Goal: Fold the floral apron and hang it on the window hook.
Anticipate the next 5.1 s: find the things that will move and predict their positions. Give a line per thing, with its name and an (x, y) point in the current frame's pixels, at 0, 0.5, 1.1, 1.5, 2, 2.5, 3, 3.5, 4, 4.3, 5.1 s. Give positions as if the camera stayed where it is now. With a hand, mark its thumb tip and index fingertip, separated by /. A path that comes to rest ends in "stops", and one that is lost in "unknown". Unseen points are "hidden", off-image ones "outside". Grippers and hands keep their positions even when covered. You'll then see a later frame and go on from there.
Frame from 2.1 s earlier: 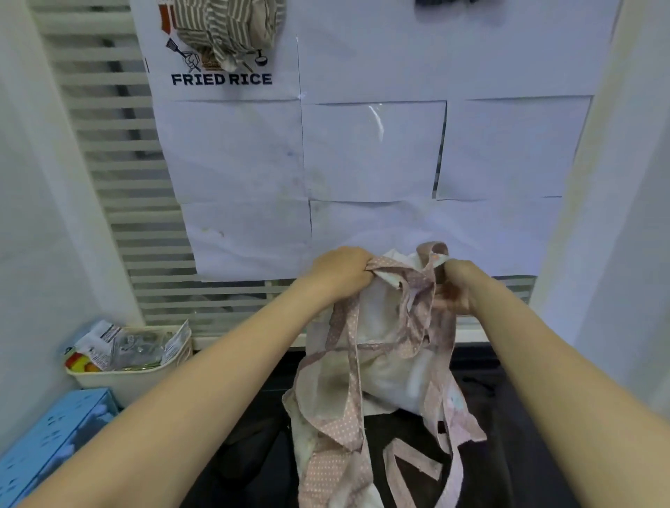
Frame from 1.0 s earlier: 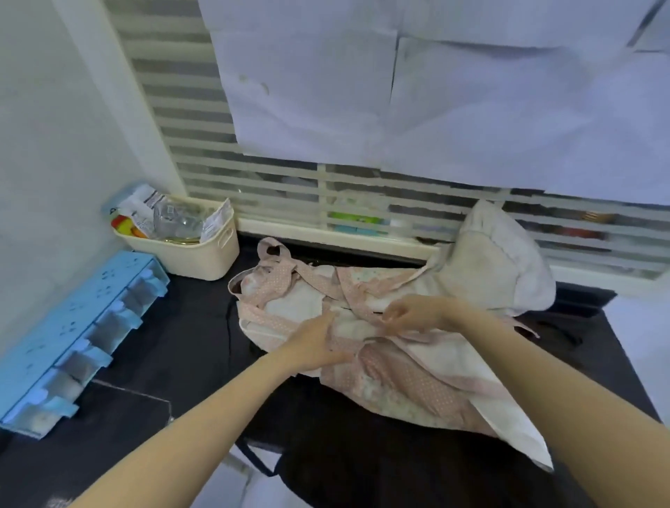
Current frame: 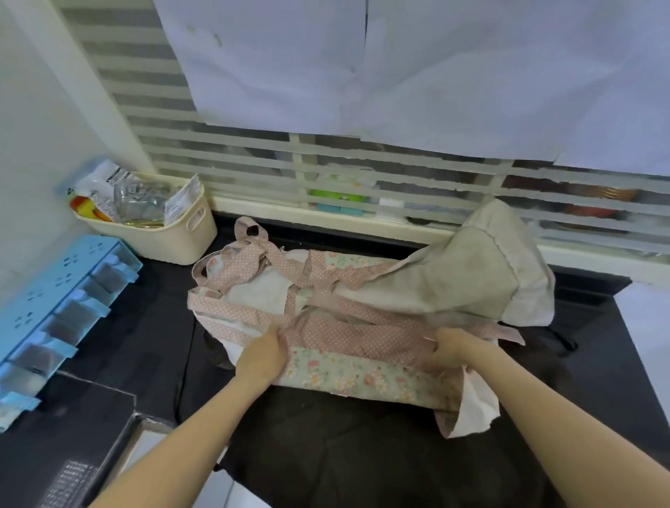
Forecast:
floral apron with pink dotted trim: (372, 319) (370, 313) (372, 297) (367, 289) (374, 300) (385, 334) (387, 324) (391, 321) (386, 326) (386, 329) (390, 343)
left hand: (280, 331)/(277, 336) (380, 426)/(387, 383) (396, 352)/(404, 335) (395, 308)/(398, 297) (413, 336)/(409, 315) (346, 346)/(352, 324) (323, 299)/(321, 295) (361, 366)/(353, 305) (360, 391)/(375, 346) (358, 399)/(368, 349) (365, 323)/(370, 293)
right hand: (420, 359)/(427, 338) (461, 325)/(462, 331) (505, 335)/(499, 338) (518, 260)/(517, 271) (543, 302)/(537, 306) (479, 367)/(476, 356) (459, 341)/(462, 347) (463, 338)/(462, 332) (411, 389)/(416, 346) (427, 405)/(469, 355) (432, 315)/(433, 295)

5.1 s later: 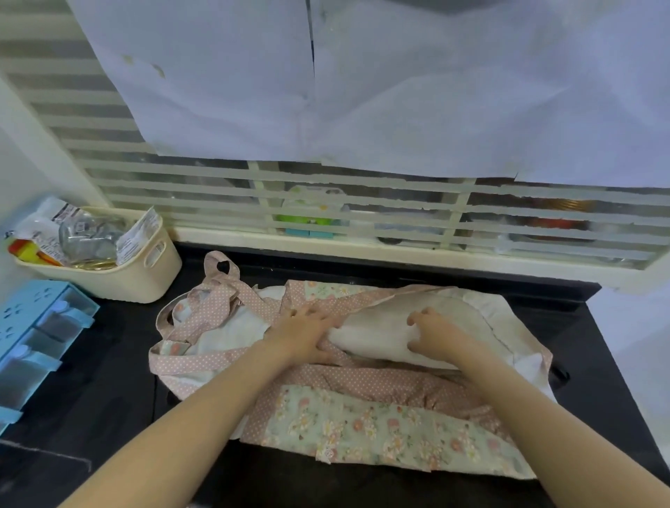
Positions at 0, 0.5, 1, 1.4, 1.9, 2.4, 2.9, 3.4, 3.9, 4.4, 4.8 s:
floral apron with pink dotted trim: (366, 372) (361, 364) (368, 356) (367, 356) (364, 373) (377, 375) (388, 374) (379, 372) (339, 354) (339, 341) (323, 349)
left hand: (338, 354)/(343, 320) (360, 304)/(359, 278) (325, 248)/(321, 248) (319, 302)/(320, 288) (345, 332)/(339, 332) (357, 315)/(365, 307) (346, 317)/(344, 306) (337, 312)/(333, 303) (195, 301)/(189, 295) (210, 360)/(226, 331) (156, 294)/(163, 269)
right hand: (407, 339)/(408, 316) (430, 310)/(420, 268) (435, 275)/(437, 282) (448, 274)/(438, 270) (436, 347)/(437, 355) (465, 316)/(456, 315) (509, 307)/(499, 305) (359, 306)/(352, 297) (365, 292)/(359, 286) (253, 350)/(262, 331) (273, 334)/(284, 327)

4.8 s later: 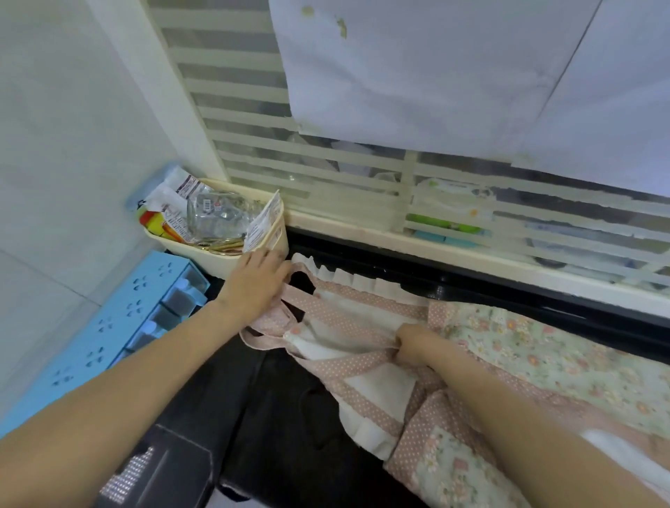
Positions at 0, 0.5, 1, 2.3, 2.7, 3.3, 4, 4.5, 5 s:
floral apron with pink dotted trim: (461, 388) (461, 396) (448, 409) (442, 414) (482, 449) (522, 470) (531, 484) (530, 473) (515, 473)
left hand: (275, 290)/(283, 263) (292, 381)/(311, 350) (257, 381)/(269, 342) (279, 348)/(299, 291) (452, 451)/(459, 401) (467, 415)/(445, 388) (523, 457)/(512, 458) (494, 411)/(456, 387) (442, 462)/(441, 433)
right hand: (391, 352)/(399, 342) (338, 391)/(345, 387) (359, 302)/(352, 330) (337, 341)/(345, 314) (516, 450)/(518, 442) outside (551, 463)/(541, 428) outside outside/(556, 474)

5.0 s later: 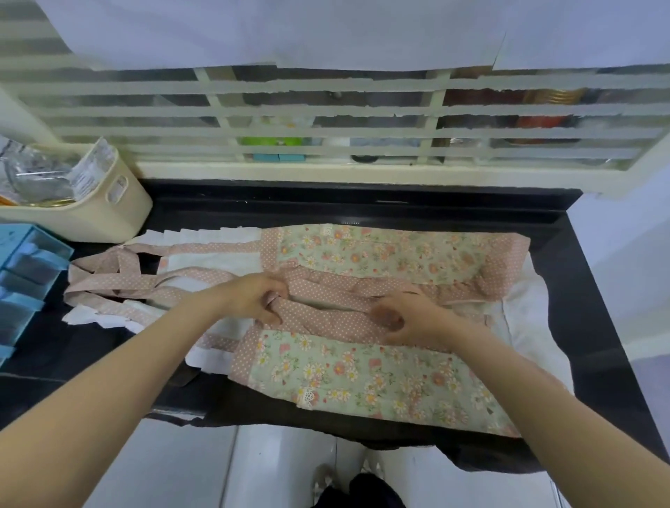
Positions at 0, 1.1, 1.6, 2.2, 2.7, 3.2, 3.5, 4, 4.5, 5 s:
floral apron with pink dotted trim: (335, 319) (327, 325) (325, 326) (325, 334) (318, 335) (330, 324) (335, 254) (334, 277) (334, 289) (344, 287)
left hand: (281, 328)/(284, 310) (325, 315)/(316, 314) (286, 295)/(302, 266) (267, 303)/(282, 298) (280, 261)/(297, 239) (286, 257)/(289, 250) (280, 183)/(284, 166) (277, 312)/(288, 283) (308, 300)/(309, 276) (315, 310)/(334, 265)
right hand: (377, 337)/(365, 312) (446, 339)/(461, 338) (423, 295)/(437, 272) (432, 336)/(435, 320) (423, 275)/(422, 252) (436, 264)/(429, 253) (436, 177)/(437, 176) (462, 293)/(452, 291) (389, 278)/(394, 274) (354, 318)/(347, 257)

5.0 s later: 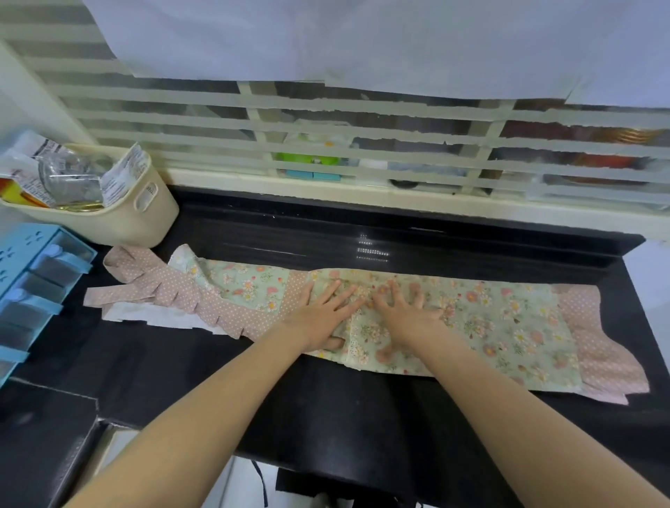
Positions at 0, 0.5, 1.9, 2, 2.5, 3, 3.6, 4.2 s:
floral apron with pink dotted trim: (372, 319) (364, 319) (221, 281) (231, 280) (224, 281) (199, 287) (197, 276) (244, 289)
left hand: (339, 342)/(363, 295) (275, 286)/(263, 264) (98, 295)/(110, 262) (96, 311)/(113, 281) (107, 312)/(122, 289) (103, 316)/(111, 294) (103, 297)/(98, 263) (180, 282)/(186, 256)
right hand: (381, 356)/(377, 287) (345, 331)/(332, 273) (106, 275)/(96, 248) (132, 292)/(125, 263) (158, 333)/(154, 283) (110, 302)/(120, 281) (104, 301)/(113, 258) (213, 328)/(215, 262)

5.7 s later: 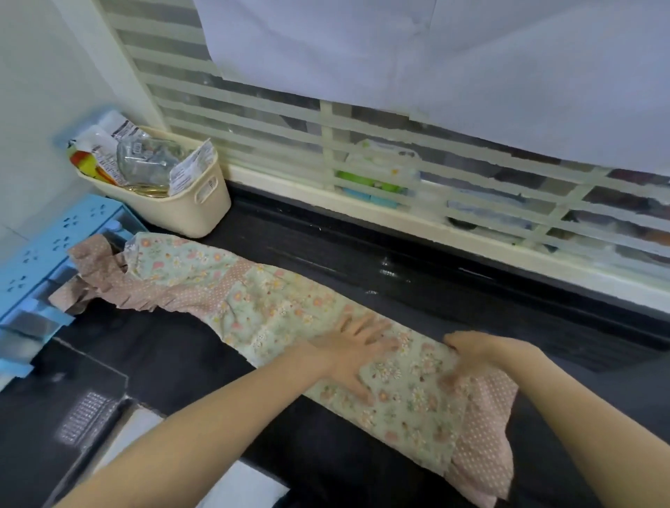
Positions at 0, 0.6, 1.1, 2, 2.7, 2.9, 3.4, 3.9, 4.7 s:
floral apron with pink dotted trim: (309, 330) (331, 356) (335, 359) (220, 311) (196, 276) (189, 274) (185, 277) (209, 283) (216, 276)
left hand: (375, 396)/(397, 336) (463, 490)/(447, 443) (454, 466)/(430, 451) (183, 429)/(195, 413) (144, 357)/(152, 361) (149, 359)/(152, 354) (149, 340)/(131, 368) (179, 343)/(149, 373) (244, 355)/(250, 322)
right hand: (441, 381)/(442, 351) (462, 410)/(437, 344) (484, 396)/(435, 382) (262, 411)/(243, 369) (240, 356)/(210, 309) (188, 328)/(198, 295) (182, 360)/(202, 315) (251, 310)/(265, 324) (241, 333)/(246, 314)

